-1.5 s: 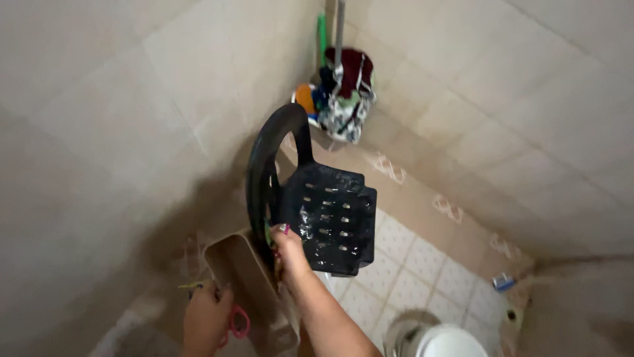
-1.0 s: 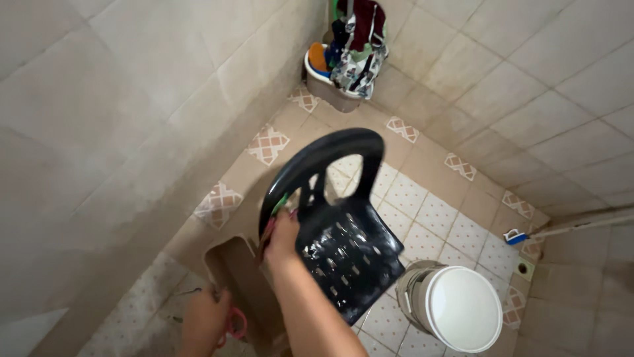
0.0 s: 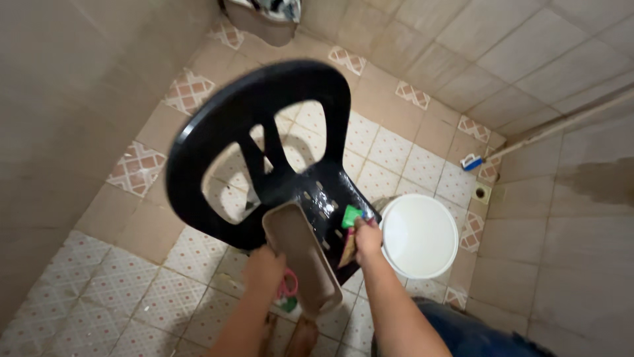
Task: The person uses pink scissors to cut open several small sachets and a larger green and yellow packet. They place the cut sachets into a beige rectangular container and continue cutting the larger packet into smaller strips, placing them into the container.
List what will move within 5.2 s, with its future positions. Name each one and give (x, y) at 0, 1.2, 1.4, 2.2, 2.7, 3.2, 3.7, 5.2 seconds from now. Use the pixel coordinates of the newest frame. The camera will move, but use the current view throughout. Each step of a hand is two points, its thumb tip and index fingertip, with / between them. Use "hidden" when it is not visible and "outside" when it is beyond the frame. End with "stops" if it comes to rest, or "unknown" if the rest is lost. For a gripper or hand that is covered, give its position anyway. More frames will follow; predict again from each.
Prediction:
beige rectangular container: (302, 258) (315, 200) stops
pink scissors: (284, 281) (435, 321) (436, 322) (409, 313) (332, 273) (296, 255) (305, 250) (277, 227)
pink water dipper: hidden outside outside outside (431, 276) (402, 224) (396, 175) (525, 355)
pink sachets: (349, 246) (343, 200) stops
small green sachet: (352, 216) (322, 156) stops
green and yellow shampoo packet strip: (285, 301) (441, 305) (442, 314) (409, 304) (338, 287) (305, 258) (319, 248) (277, 226)
left hand: (283, 254)/(272, 258) (455, 307)/(435, 301) (456, 308)/(437, 306) (425, 299)/(407, 295) (344, 255)/(331, 253) (304, 233)/(292, 241) (309, 224)/(298, 231) (282, 209)/(272, 217)
right hand: (357, 216)/(356, 215) outside outside outside (425, 299)/(432, 294) (410, 244)/(415, 245) (384, 197)/(391, 183) (400, 211)/(400, 208)

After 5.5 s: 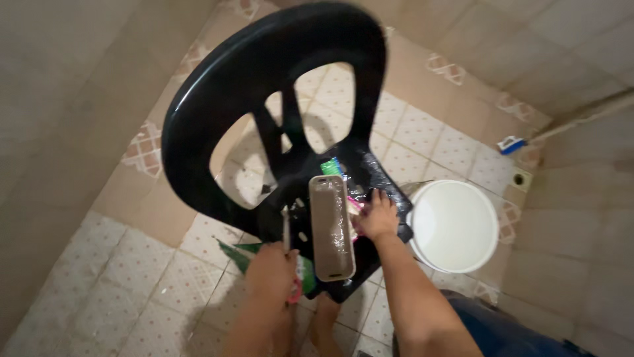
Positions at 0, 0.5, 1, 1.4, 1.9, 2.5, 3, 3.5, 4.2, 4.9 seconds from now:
beige rectangular container: (332, 228) (332, 228) (332, 228) (313, 234) (293, 191) (286, 211) (288, 234) (235, 356) stops
pink scissors: (290, 263) (295, 258) (303, 280) (306, 272) (288, 252) (296, 259) (290, 254) (284, 250) (277, 260) (268, 272)
pink sachets: (357, 215) (339, 192) (335, 210) (329, 214) (312, 219) (313, 212) (319, 211) (320, 192) (336, 226) (314, 245)
green and yellow shampoo packet strip: (263, 262) (258, 258) (263, 264) (265, 247) (283, 237) (289, 246) (241, 237) (251, 232) (248, 225) (257, 243)
left hand: (295, 250)/(283, 256) (296, 243)/(286, 248) (299, 246)/(292, 249) (302, 239)/(297, 244) (286, 234)/(281, 239) (292, 243)/(286, 243) (279, 218)/(271, 214) (285, 217)/(278, 213) (274, 224)/(271, 222) (275, 266)/(263, 272)
right hand: (355, 216)/(376, 185) (341, 189)/(338, 178) (333, 202)/(337, 196) (326, 225)/(333, 216) (326, 222)/(328, 224) (331, 211)/(330, 206) (316, 216)/(323, 208) (323, 194)/(322, 183) (342, 232)/(347, 221) (334, 248)/(334, 233)

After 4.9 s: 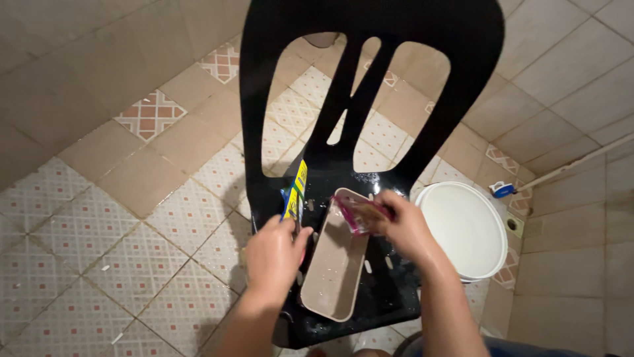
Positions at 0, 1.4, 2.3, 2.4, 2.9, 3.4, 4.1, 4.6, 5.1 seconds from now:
beige rectangular container: (335, 258) (335, 258) (335, 258) (335, 258) (335, 258) (306, 247) (311, 233) stops
pink scissors: (300, 238) (299, 241) hidden hidden hidden (297, 267) (306, 263) (304, 244) (305, 238)
pink sachets: (359, 213) (345, 226) (315, 221) (315, 221) (314, 212) (313, 205) (310, 207) (301, 190) (296, 192)
green and yellow shampoo packet strip: (292, 203) (287, 210) (245, 257) (241, 261) (246, 256) (242, 256) (250, 273) (258, 271) (261, 265)
left hand: (309, 232)/(294, 238) (308, 235)/(292, 239) (304, 228)/(295, 224) (303, 226)/(293, 224) (305, 222)/(295, 223) (302, 227)/(294, 226) (304, 226)/(296, 229) (300, 206)/(293, 220) (295, 203)/(292, 213)
right hand: (373, 227)/(375, 210) (341, 213)/(351, 201) (337, 205)/(340, 195) (346, 206)/(352, 191) (314, 217)/(318, 195) (319, 202)/(335, 190) (320, 218)/(331, 196) (308, 206)/(315, 180) (300, 197)/(302, 172)

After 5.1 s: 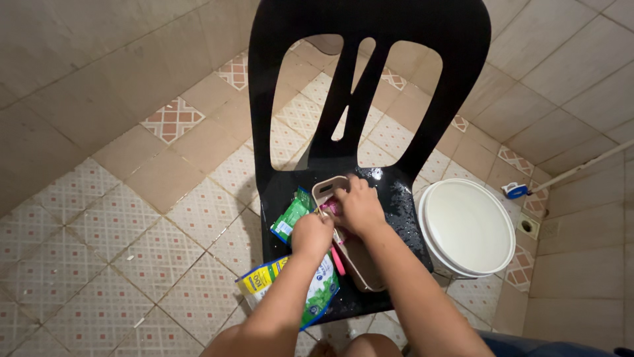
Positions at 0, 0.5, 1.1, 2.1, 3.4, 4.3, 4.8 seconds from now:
pink scissors: (336, 254) (339, 255) (338, 258) (318, 246) (354, 214) (366, 205) (360, 185)
pink sachets: (330, 208) (336, 206) (329, 199) (349, 218) stops
green and yellow shampoo packet strip: (292, 278) (297, 276) (295, 281) (295, 286) (297, 226) (307, 195) (329, 228)
left hand: (328, 218)/(324, 228) (330, 218)/(326, 229) (327, 221)/(322, 230) (316, 222)/(309, 234) (291, 149)/(299, 151) (290, 209)/(279, 190) (285, 238)/(287, 229)
right hand: (334, 214)/(337, 188) (348, 217)/(361, 217) (344, 209)/(346, 201) (342, 200)/(343, 194) (326, 230)/(347, 195) (366, 214)/(367, 202) (338, 238)/(352, 197)

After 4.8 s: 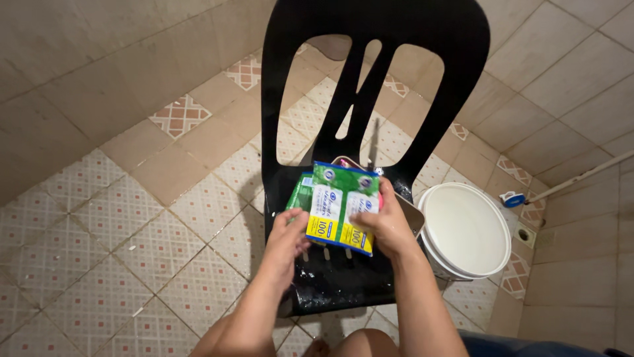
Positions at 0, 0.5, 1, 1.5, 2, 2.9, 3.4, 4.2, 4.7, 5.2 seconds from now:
pink scissors: (373, 167) (349, 280) (331, 294) (329, 302) (327, 319) (324, 312) (326, 294) (322, 288) (326, 273) (325, 270)
green and yellow shampoo packet strip: (343, 208) (323, 219) (299, 228) (301, 236) (303, 240) (302, 247) (303, 246) (304, 251) (304, 255) (307, 260)
left hand: (301, 217)/(301, 211) (299, 225)/(299, 217) (290, 235)/(292, 220) (284, 245)/(298, 228) (285, 248)/(301, 233) (291, 248)/(303, 234) (293, 248)/(305, 236) (294, 245)/(305, 240) (300, 248)/(310, 245) (302, 252)/(311, 250)
right hand: (352, 216)/(366, 180) (338, 299)/(353, 280) (332, 304)/(334, 310) (339, 319)/(334, 318) (333, 330)/(334, 328) (319, 321)/(331, 324) (315, 298)/(327, 303) (310, 294)/(321, 302) (315, 282)/(332, 289) (315, 278)/(329, 283)

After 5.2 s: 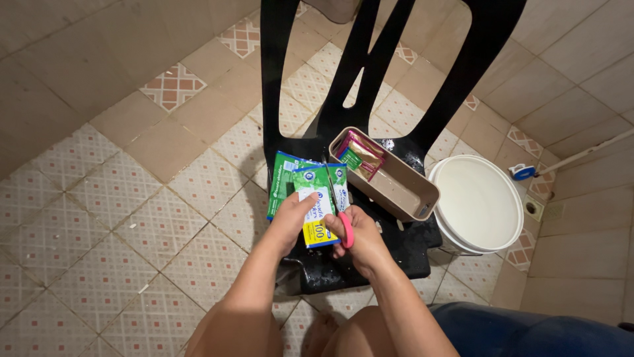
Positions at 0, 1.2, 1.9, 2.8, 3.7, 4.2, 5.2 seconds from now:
pink scissors: (338, 209) (326, 236) (362, 254) (348, 237) (342, 233) (342, 225) (337, 225)
green and yellow shampoo packet strip: (319, 203) (314, 191) (299, 187) (304, 190) (309, 197) (312, 197) (312, 210)
left hand: (315, 195)/(323, 194) (304, 189)/(325, 184) (289, 177)/(300, 169) (306, 184)/(305, 169) (300, 181)/(307, 176) (306, 187)/(312, 181) (308, 184)/(309, 181)
right hand: (328, 214)/(340, 222) (328, 246)/(333, 243) (375, 269)/(373, 260) (356, 247)/(359, 247) (340, 242)/(354, 242) (336, 233)/(348, 234) (329, 238)/(352, 232)

